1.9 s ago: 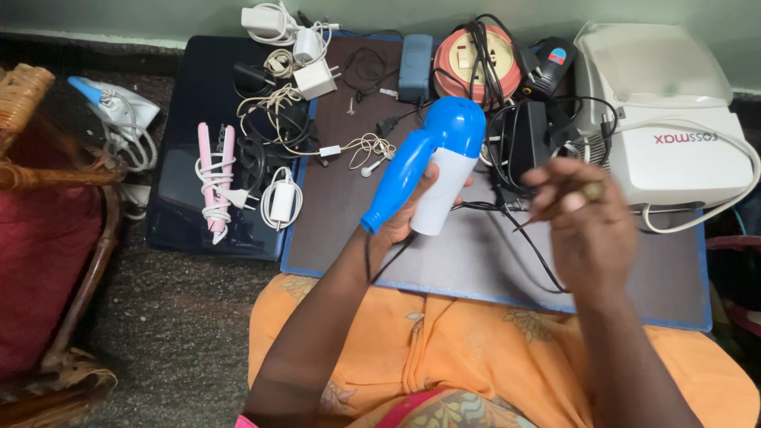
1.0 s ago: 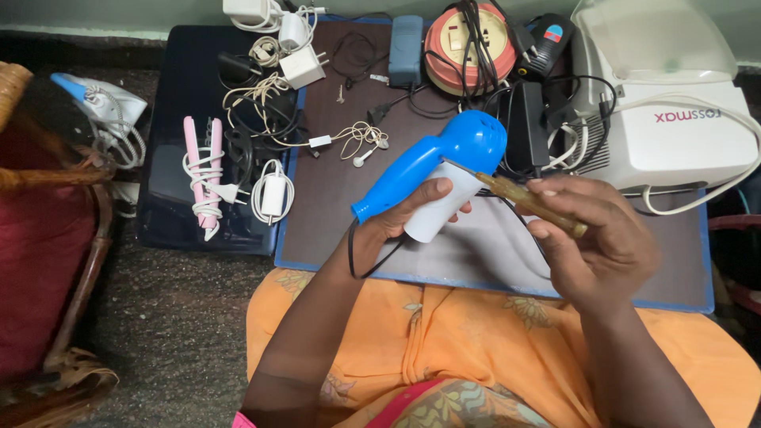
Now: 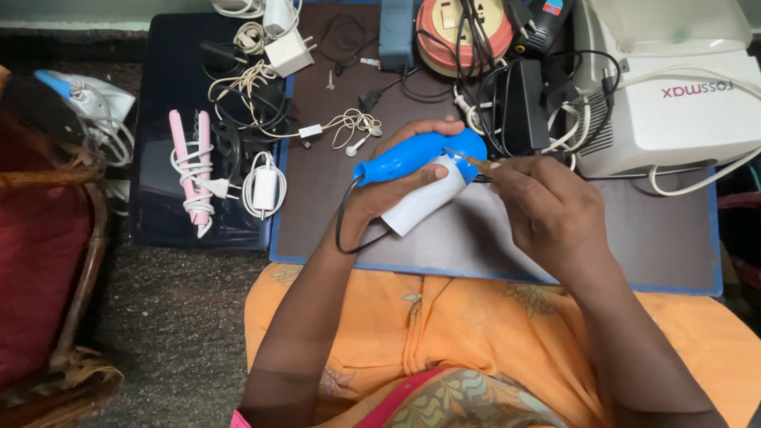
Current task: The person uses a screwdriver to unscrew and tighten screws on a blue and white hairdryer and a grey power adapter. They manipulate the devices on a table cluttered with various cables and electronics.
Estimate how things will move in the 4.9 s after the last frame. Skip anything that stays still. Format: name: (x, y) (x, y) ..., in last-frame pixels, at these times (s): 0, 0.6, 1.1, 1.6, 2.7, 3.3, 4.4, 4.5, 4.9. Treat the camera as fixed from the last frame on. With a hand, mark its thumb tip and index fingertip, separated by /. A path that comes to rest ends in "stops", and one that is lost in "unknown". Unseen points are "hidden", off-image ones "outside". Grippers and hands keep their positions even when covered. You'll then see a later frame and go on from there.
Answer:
blue and white hair dryer: (438, 168) (439, 167) (441, 171) (437, 166) (442, 166) (440, 164) (445, 160) (445, 159) (431, 140)
amber-handled screwdriver: (485, 166) (489, 172) (488, 171) (490, 165) (449, 185) (448, 198) (453, 196) (449, 193) (571, 125)
left hand: (447, 173)/(452, 133) (444, 168)/(448, 133) (449, 173)/(454, 141) (447, 165)/(451, 131) (381, 128)/(419, 130) (417, 151)/(438, 153) (425, 151)/(445, 160) (417, 148)/(439, 155) (324, 112)/(361, 111)
right hand: (500, 182)/(496, 169) (501, 184)/(505, 175) (501, 183)/(502, 173) (500, 176)/(510, 165) (459, 199)/(468, 186) (463, 210)/(465, 197) (465, 211)/(467, 197) (466, 195)/(456, 202) (554, 142)/(576, 126)

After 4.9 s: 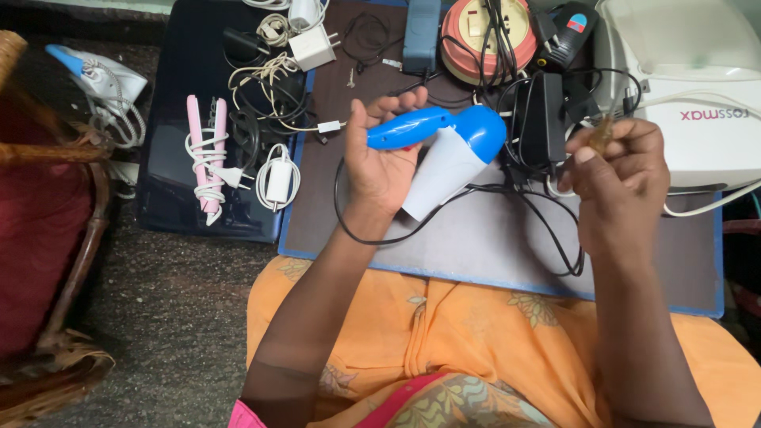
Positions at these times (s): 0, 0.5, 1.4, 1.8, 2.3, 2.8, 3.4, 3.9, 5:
blue and white hair dryer: (458, 140) (514, 147) (534, 153) (542, 161) (551, 178) (561, 168) (541, 147) (576, 27) (547, 49)
amber-handled screwdriver: (602, 133) (562, 168) (580, 144) (595, 133) (605, 155) (621, 148) (667, 142) outside outside
blue-grey and black power adapter: (421, 37) (421, 37) (421, 37) (421, 37) (421, 37) (421, 37) (421, 37) (421, 37) (441, 36)
left hand: (352, 105)/(390, 107) (410, 148)/(443, 98) (484, 180)/(484, 128) (474, 187)/(486, 134) (480, 217)/(498, 191) (492, 207)/(496, 195) (473, 189)/(480, 159) (544, 80)/(535, 89) (438, 91)/outside
right hand: (583, 149)/(606, 135) (524, 175)/(520, 164) (543, 172)/(533, 139) (545, 178)/(546, 135) (550, 209)/(564, 123) (558, 192)/(570, 115) (632, 136)/(616, 125) outside/(750, 123) outside

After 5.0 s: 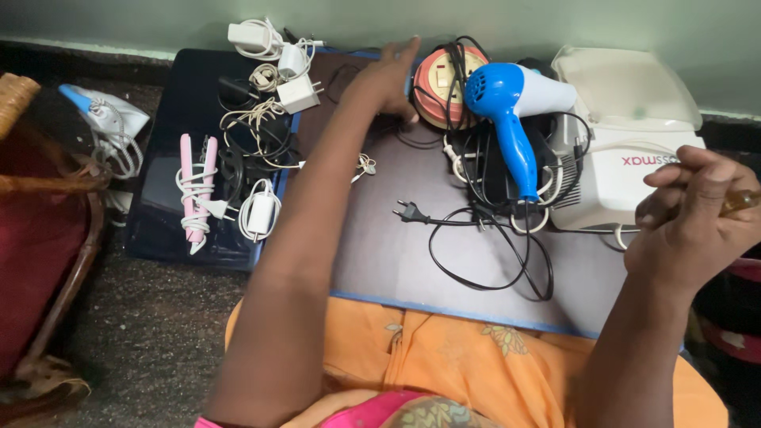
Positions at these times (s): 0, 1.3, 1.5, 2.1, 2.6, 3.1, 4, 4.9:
amber-handled screwdriver: (737, 201) (486, 176) (436, 206) (461, 188) (452, 205) (436, 222) (432, 221) (419, 223)
blue-grey and black power adapter: (410, 78) (374, 175) (382, 199) (343, 171) (363, 183) (348, 169) (354, 170) (362, 176)
left hand: (411, 126)/(415, 34) (352, 137)/(380, 133) (386, 162)/(408, 152) (308, 134)/(371, 130) (334, 146)/(390, 151) (312, 135)/(370, 135) (317, 137)/(367, 135) (335, 147)/(373, 149)
right hand: (722, 171)/(682, 176) (477, 187)/(469, 168) (432, 219)/(433, 202) (457, 209)/(455, 172) (461, 223)/(467, 203) (450, 237)/(448, 223) (445, 233)/(443, 218) (424, 237)/(425, 218)

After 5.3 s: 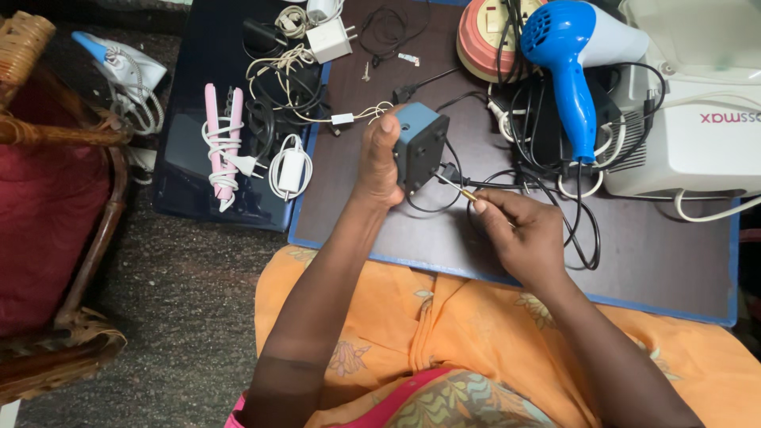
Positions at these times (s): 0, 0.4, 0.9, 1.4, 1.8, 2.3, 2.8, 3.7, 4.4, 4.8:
amber-handled screwdriver: (471, 196) (463, 197) (474, 195) (474, 202) (474, 201) (472, 200) (470, 206) (458, 210) (503, 180) (483, 183)
blue-grey and black power adapter: (419, 146) (396, 135) (400, 137) (400, 138) (399, 139) (402, 141) (418, 152) (428, 156) (399, 132) (417, 133)
left hand: (388, 125)/(423, 117) (348, 100)/(398, 103) (347, 93)/(416, 115) (349, 94)/(415, 114) (345, 97)/(414, 112) (352, 97)/(418, 113) (381, 115)/(429, 122) (412, 121)/(440, 130) (351, 87)/(411, 105) (362, 97)/(428, 107)
right hand: (481, 206)/(479, 198) (460, 213)/(462, 195) (481, 210)/(482, 189) (478, 217)/(478, 197) (480, 216)/(480, 196) (478, 215)/(478, 195) (478, 217)/(473, 200) (457, 221)/(459, 206) (501, 195)/(506, 179) (482, 197)/(486, 180)

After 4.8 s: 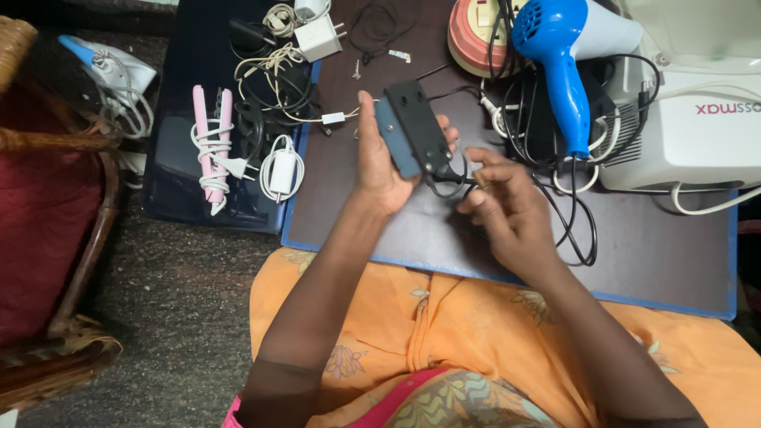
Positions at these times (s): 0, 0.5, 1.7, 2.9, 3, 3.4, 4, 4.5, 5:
amber-handled screwdriver: (478, 181) (497, 164) (487, 201) (495, 187) (492, 186) (477, 196) (508, 195) (475, 200) (482, 196)
blue-grey and black power adapter: (411, 131) (435, 131) (454, 156) (456, 161) stops
left hand: (354, 96)/(422, 104) (392, 102)/(435, 100) (441, 120)/(454, 133) (446, 122)/(458, 137) (449, 129)/(461, 139) (461, 133)/(470, 146) (444, 126)/(466, 146) stops
right hand: (477, 195)/(481, 177) (491, 175)/(494, 161) (454, 212)/(471, 179) (475, 196)/(482, 174) (475, 195)/(484, 174) (478, 198)/(484, 174) (486, 200)/(484, 187) (461, 218)/(473, 193) (467, 216)/(477, 192)

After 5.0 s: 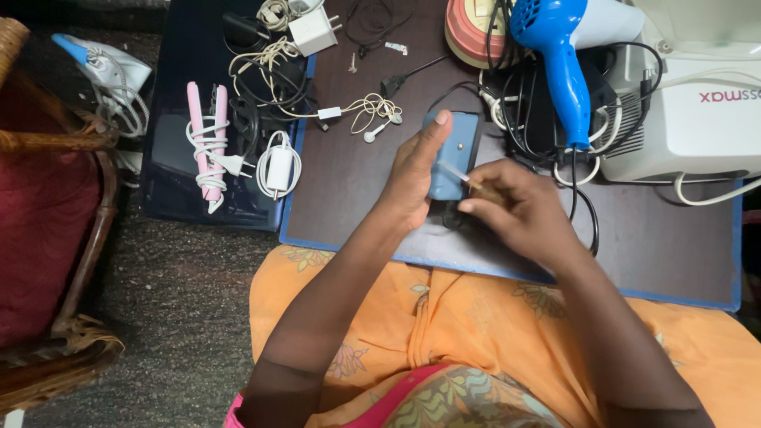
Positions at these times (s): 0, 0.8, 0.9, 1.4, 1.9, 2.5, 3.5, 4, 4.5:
amber-handled screwdriver: (478, 187) (504, 172) (504, 174) (497, 180) (498, 182) (514, 168) (504, 165) (503, 166) (528, 153)
blue-grey and black power adapter: (454, 156) (470, 168) (469, 168) (471, 170) (474, 171) (469, 168) (471, 167) (472, 168) (462, 160)
left hand: (440, 119)/(455, 134) (473, 140)/(477, 145) (471, 138)/(476, 144) (483, 143)/(475, 152) (490, 151)/(476, 152) (472, 142)/(457, 124) (481, 146)/(458, 120) (483, 148)/(458, 120) (467, 134)/(445, 115)
right hand: (463, 207)/(474, 183) (489, 176)/(499, 164) (492, 174)/(501, 161) (500, 182)/(501, 169) (492, 177)/(508, 172) (494, 173)/(506, 157) (500, 173)/(504, 167) (504, 175)/(501, 170) (502, 160)/(509, 147)

